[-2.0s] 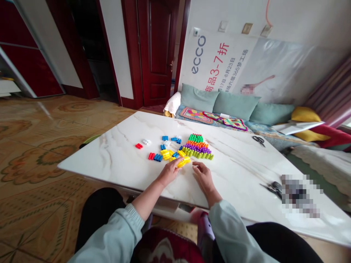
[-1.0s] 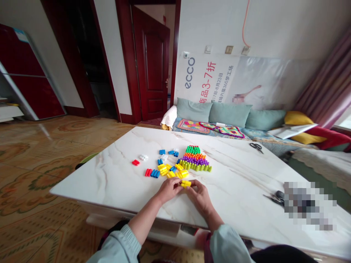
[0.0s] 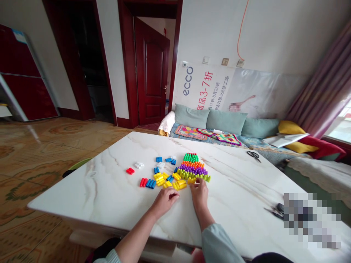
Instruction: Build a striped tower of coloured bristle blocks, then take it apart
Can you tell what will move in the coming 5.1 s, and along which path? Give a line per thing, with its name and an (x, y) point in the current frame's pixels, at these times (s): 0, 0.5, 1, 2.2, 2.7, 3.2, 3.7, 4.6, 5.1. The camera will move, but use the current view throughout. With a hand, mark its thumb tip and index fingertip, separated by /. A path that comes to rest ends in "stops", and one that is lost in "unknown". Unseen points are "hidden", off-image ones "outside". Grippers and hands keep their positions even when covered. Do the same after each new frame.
yellow bristle block: (180, 184) (180, 184) (177, 184) (200, 186) (199, 180) stops
left hand: (178, 196)/(180, 197) (177, 195)/(179, 196) (176, 194)/(179, 195) (175, 193)/(178, 194) (175, 193)/(178, 193) (175, 194)/(178, 193) (175, 194)/(178, 192) (173, 191)/(178, 189) (179, 188)/(180, 180)
right hand: (192, 181)/(194, 181) (190, 185)/(187, 185) (184, 189)/(179, 180) (201, 179)/(201, 184) (200, 184)/(198, 187) stops

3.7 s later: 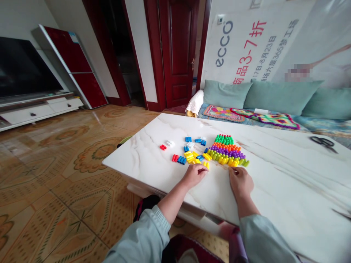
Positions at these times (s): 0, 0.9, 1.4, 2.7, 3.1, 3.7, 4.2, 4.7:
yellow bristle block: (206, 165) (206, 165) (208, 162) (248, 169) (245, 163) (247, 161) stops
yellow bristle block: (196, 161) hidden hidden (208, 170) (208, 169) (208, 167) (209, 172) (218, 165)
left hand: (206, 172)/(209, 171) (205, 170)/(210, 168) (211, 168)/(211, 161) (212, 171)/(214, 166) (211, 170)/(214, 167) (211, 166)/(214, 161) (211, 171)/(217, 165) (213, 166)/(214, 164)
right hand: (231, 169)/(231, 170) (232, 169)/(231, 171) (233, 168)/(230, 171) (245, 170)/(247, 169) (245, 169)/(247, 166) (221, 174)/(216, 165) (213, 175)/(206, 170) (218, 169)/(217, 165)

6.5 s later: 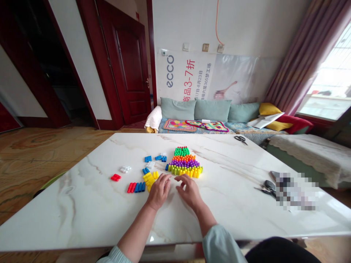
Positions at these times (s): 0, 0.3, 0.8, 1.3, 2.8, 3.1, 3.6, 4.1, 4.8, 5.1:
blue bristle block: hidden hidden (173, 181) (174, 180) (170, 185) (163, 189) (159, 188) (155, 187) stops
yellow bristle block: (150, 182) (150, 182) (150, 182) (150, 182) (153, 188) (152, 180) (173, 178) (176, 178) (173, 177) (175, 175)
left hand: (170, 181)/(173, 178) (172, 184)/(175, 182) (173, 184)/(175, 180) (171, 182)/(173, 179) (156, 186)/(155, 180) (154, 180)/(155, 177) (169, 178)/(172, 173) (165, 177)/(167, 171) (170, 180)/(173, 178) (169, 174)/(175, 173)
right hand: (181, 188)/(176, 182) (168, 194)/(164, 191) (175, 182)/(174, 190) (177, 182)/(177, 177) (176, 185)/(175, 181) (172, 191)/(168, 186) (172, 184)/(174, 176) (178, 180)/(179, 178) (190, 179)/(191, 176) (189, 179)/(191, 176)

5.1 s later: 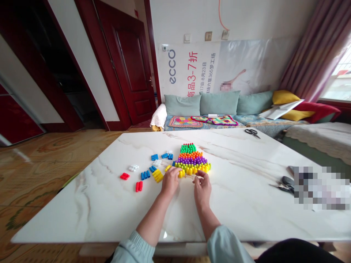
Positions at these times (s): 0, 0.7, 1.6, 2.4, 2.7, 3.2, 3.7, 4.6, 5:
yellow bristle block: (157, 175) (157, 175) (159, 177) (174, 183) (174, 187) (192, 177) (186, 174) stops
small yellow bristle block: (168, 168) (168, 168) (168, 168) (168, 168) (168, 168) (168, 168) (168, 168) (171, 178) (180, 185)
left hand: (176, 172)/(182, 170) (177, 176)/(180, 175) (160, 177)/(159, 170) (176, 180)/(173, 182) (178, 184)/(173, 189) (175, 182)/(177, 184) (166, 182)/(167, 178) (172, 178)/(170, 176) (175, 180)/(178, 184)
right hand: (197, 177)/(198, 173) (194, 179)/(193, 177) (192, 181)/(189, 179) (179, 188)/(179, 181) (180, 191)/(174, 186) (193, 179)/(195, 174) (190, 180)/(188, 182) (186, 180)/(185, 184) (183, 188)/(177, 180)

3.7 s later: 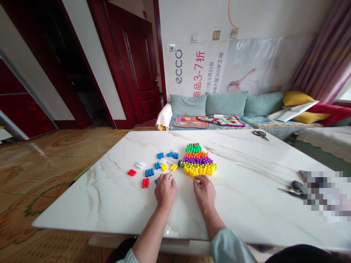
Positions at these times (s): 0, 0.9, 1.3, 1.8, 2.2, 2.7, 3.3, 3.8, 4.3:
small yellow bristle block: (174, 167) (177, 176) (186, 183) (188, 182) (205, 175) (200, 174) stops
small yellow bristle block: (164, 167) hidden hidden hidden hidden hidden (178, 189) (180, 182) (210, 176)
left hand: (172, 180)/(172, 176) (178, 177)/(176, 174) (181, 179)/(183, 183) (183, 177)/(181, 178) (181, 176)/(181, 180) (180, 176)/(181, 180) (175, 174)/(179, 177) stops
right hand: (196, 179)/(194, 181) (192, 179)/(191, 183) (189, 187)/(183, 179) (191, 183)/(190, 182) (208, 178)/(208, 175) (204, 178)/(202, 182) (179, 194)/(174, 185) (185, 185)/(182, 183) (214, 178)/(213, 175)

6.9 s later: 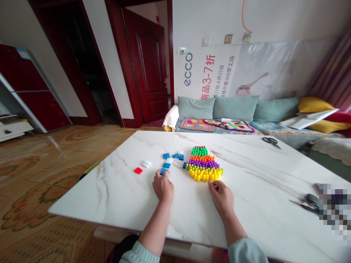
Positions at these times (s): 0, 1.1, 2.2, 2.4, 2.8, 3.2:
left hand: (166, 180)/(169, 173) (189, 185)/(189, 181) (185, 176)/(185, 169) (173, 164)/(170, 159) (172, 172)/(168, 166) (168, 169)/(169, 166)
right hand: (210, 182)/(212, 190) (193, 186)/(191, 182) (197, 183)/(196, 188) stops

